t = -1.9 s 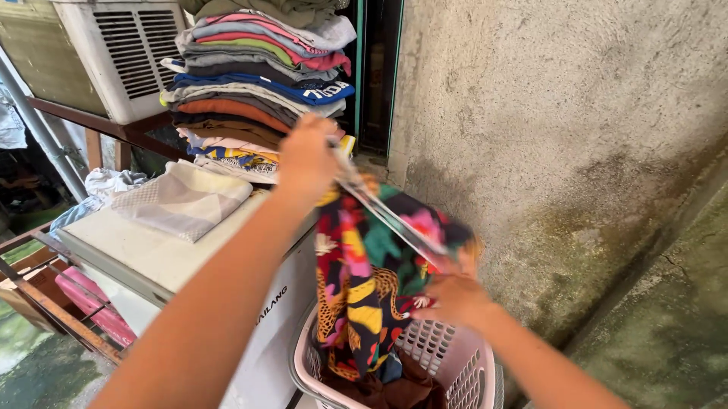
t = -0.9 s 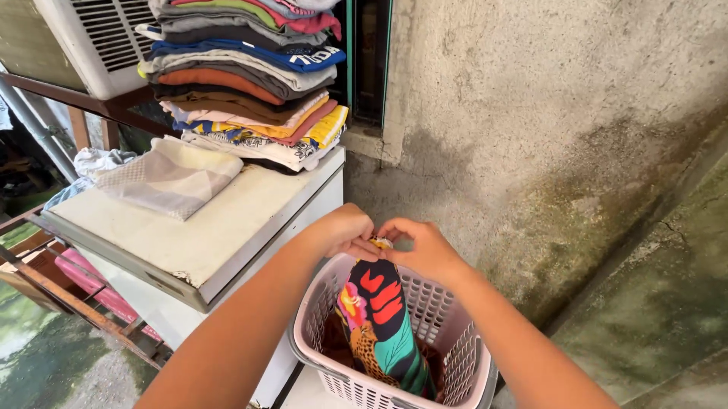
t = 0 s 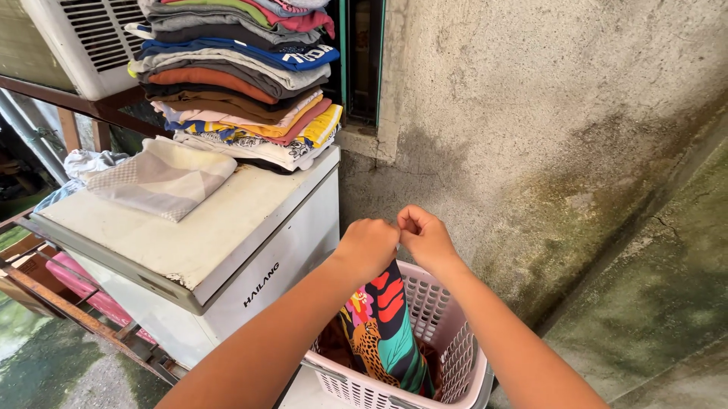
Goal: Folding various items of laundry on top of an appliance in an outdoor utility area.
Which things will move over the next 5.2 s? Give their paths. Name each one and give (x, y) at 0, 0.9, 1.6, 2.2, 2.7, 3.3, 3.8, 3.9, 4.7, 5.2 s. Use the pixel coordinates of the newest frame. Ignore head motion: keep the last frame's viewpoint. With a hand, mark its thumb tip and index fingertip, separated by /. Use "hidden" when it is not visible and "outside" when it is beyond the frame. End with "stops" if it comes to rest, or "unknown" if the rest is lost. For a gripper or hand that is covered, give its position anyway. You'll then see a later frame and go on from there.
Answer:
colorful leopard and flower print pillowcase: (384, 320) (387, 320) (386, 311) (392, 304) (408, 275) (386, 271) (379, 265) (367, 259) (357, 251) (400, 205)
left hand: (388, 249)/(386, 244) (390, 239)/(387, 237) (385, 237)/(385, 234) (378, 232)/(385, 225) (340, 173)/(339, 170) (320, 166)/(315, 165) (307, 151)/(304, 153) (311, 144)/(309, 146) (275, 110)/(278, 112) (276, 98)/(277, 97)
right hand: (399, 235)/(401, 231) (401, 231)/(402, 228) (399, 236)/(402, 243) (417, 253)/(419, 257) (483, 229)/(484, 231) (482, 231)/(490, 231) (503, 210)/(503, 209) (478, 220)/(481, 210) (466, 207)/(468, 213) (567, 114)/(564, 109)

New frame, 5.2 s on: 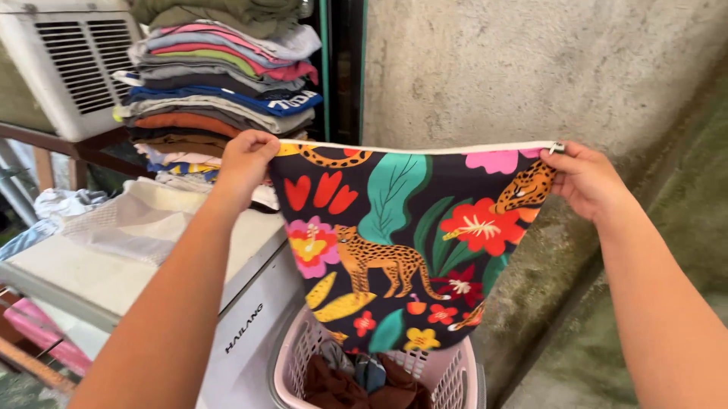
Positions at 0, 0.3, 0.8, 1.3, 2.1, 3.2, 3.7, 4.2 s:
colorful leopard and flower print pillowcase: (398, 241) (394, 297) (384, 326) (407, 384) (426, 312) (277, 224) (216, 150) (163, 68)
left hand: (276, 142)/(276, 141) (284, 216)/(296, 207) (280, 242)/(282, 242) (311, 313)/(321, 317) (366, 266)/(358, 226) (167, 153)/(154, 118) outside outside
right hand: (548, 152)/(544, 147) (536, 212)/(527, 207) (515, 256)/(506, 252) (490, 330)/(480, 320) (469, 253)/(456, 221) (417, 147)/(416, 143) (421, 33)/(423, 39) unknown

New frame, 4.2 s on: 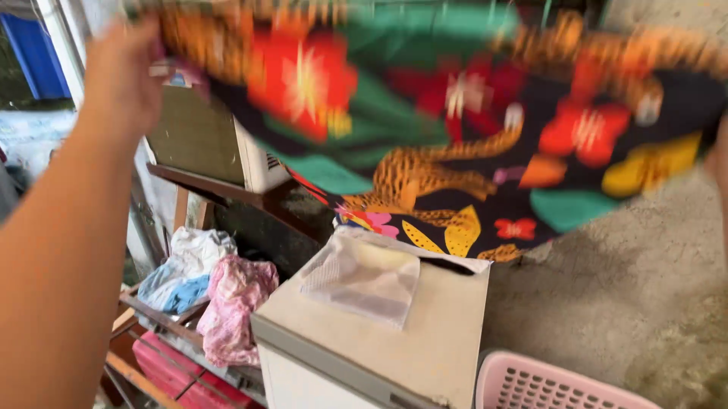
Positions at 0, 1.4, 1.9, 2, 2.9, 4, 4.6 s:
colorful leopard and flower print pillowcase: (432, 142) (400, 297) (412, 278) (393, 265) (207, 206) (73, 368) (139, 300)
left hand: (155, 32)/(159, 25) (376, 244)/(369, 235) (434, 286)/(436, 274) (402, 254)/(420, 253) (129, 137)/(153, 128) outside (73, 259)/(74, 229)

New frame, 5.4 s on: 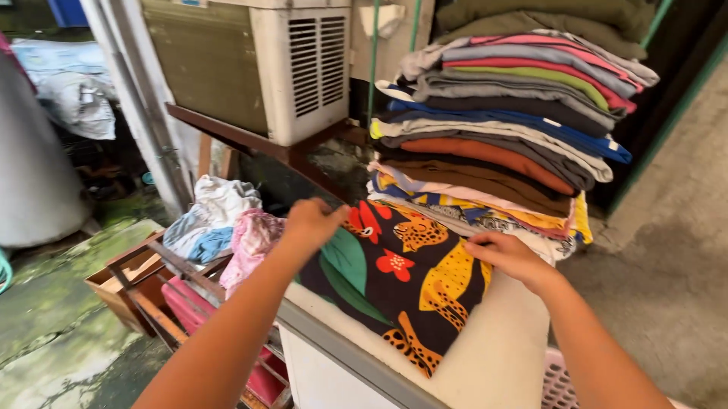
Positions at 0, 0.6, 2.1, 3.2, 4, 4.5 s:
colorful leopard and flower print pillowcase: (398, 275) (385, 269) (388, 263) stops
left hand: (347, 217)/(330, 218) (329, 240)/(322, 236) (331, 236)/(326, 231) (329, 238)/(323, 234) (328, 237)/(323, 234) (334, 225)/(322, 224)
right hand: (469, 247)/(469, 245) (392, 200)/(388, 198) (390, 192)/(387, 194) (374, 201)/(369, 193) (371, 215)/(379, 211) (379, 189)/(386, 176)

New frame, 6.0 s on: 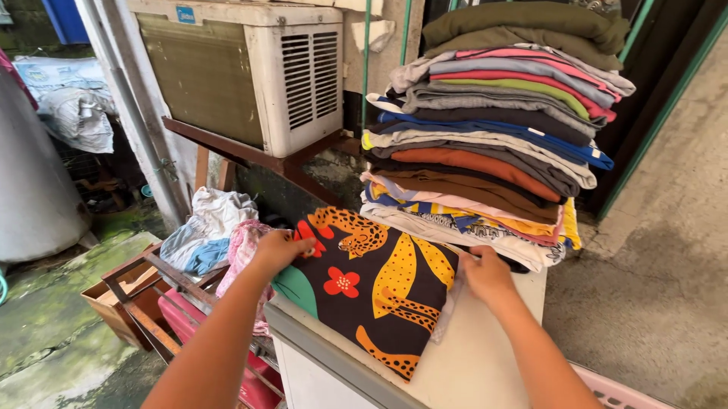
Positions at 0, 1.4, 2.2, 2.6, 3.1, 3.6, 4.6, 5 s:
colorful leopard and flower print pillowcase: (370, 282) (343, 278) (354, 305) (384, 287) (389, 286) (350, 274) stops
folded white and gray patterned cloth: (446, 312) (340, 180) (355, 282) (391, 262) (405, 265) (355, 251) stops
left hand: (313, 245)/(296, 250) (256, 244)/(272, 253) (302, 251)/(295, 231) (353, 227)/(329, 232) (363, 240)/(350, 228) (609, 337)/(597, 325) outside outside/(725, 342)
right hand: (455, 258)/(470, 256) (404, 153)/(392, 155) (412, 259)/(425, 240) (447, 261)/(465, 245) (456, 278)/(462, 262) (638, 352)/(637, 334) outside outside

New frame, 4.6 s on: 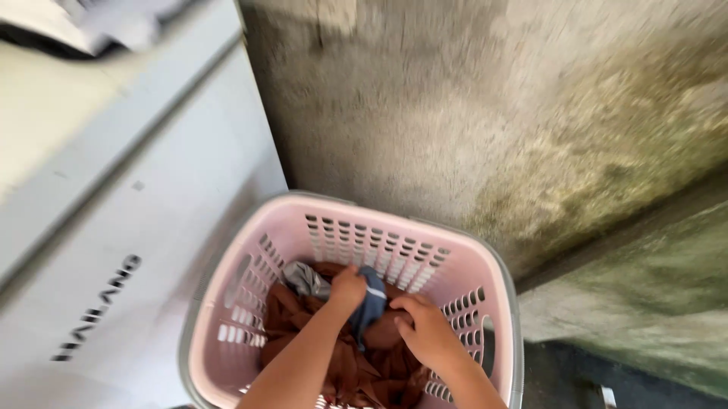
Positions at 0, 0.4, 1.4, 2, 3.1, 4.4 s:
navy blue branch print cloth: (369, 301) (396, 273) (279, 246) (305, 364) (336, 394) (317, 357)
left hand: (360, 278)/(358, 271) (383, 148)/(385, 134) (342, 105)/(296, 30) (273, 213)/(287, 217) (363, 327)/(341, 231) (249, 275)/(274, 275)
right hand: (397, 321)/(396, 306) (416, 267)/(418, 249) (355, 124)/(347, 123) (297, 300)/(312, 248) (394, 190)/(375, 174) (396, 338)/(394, 321)

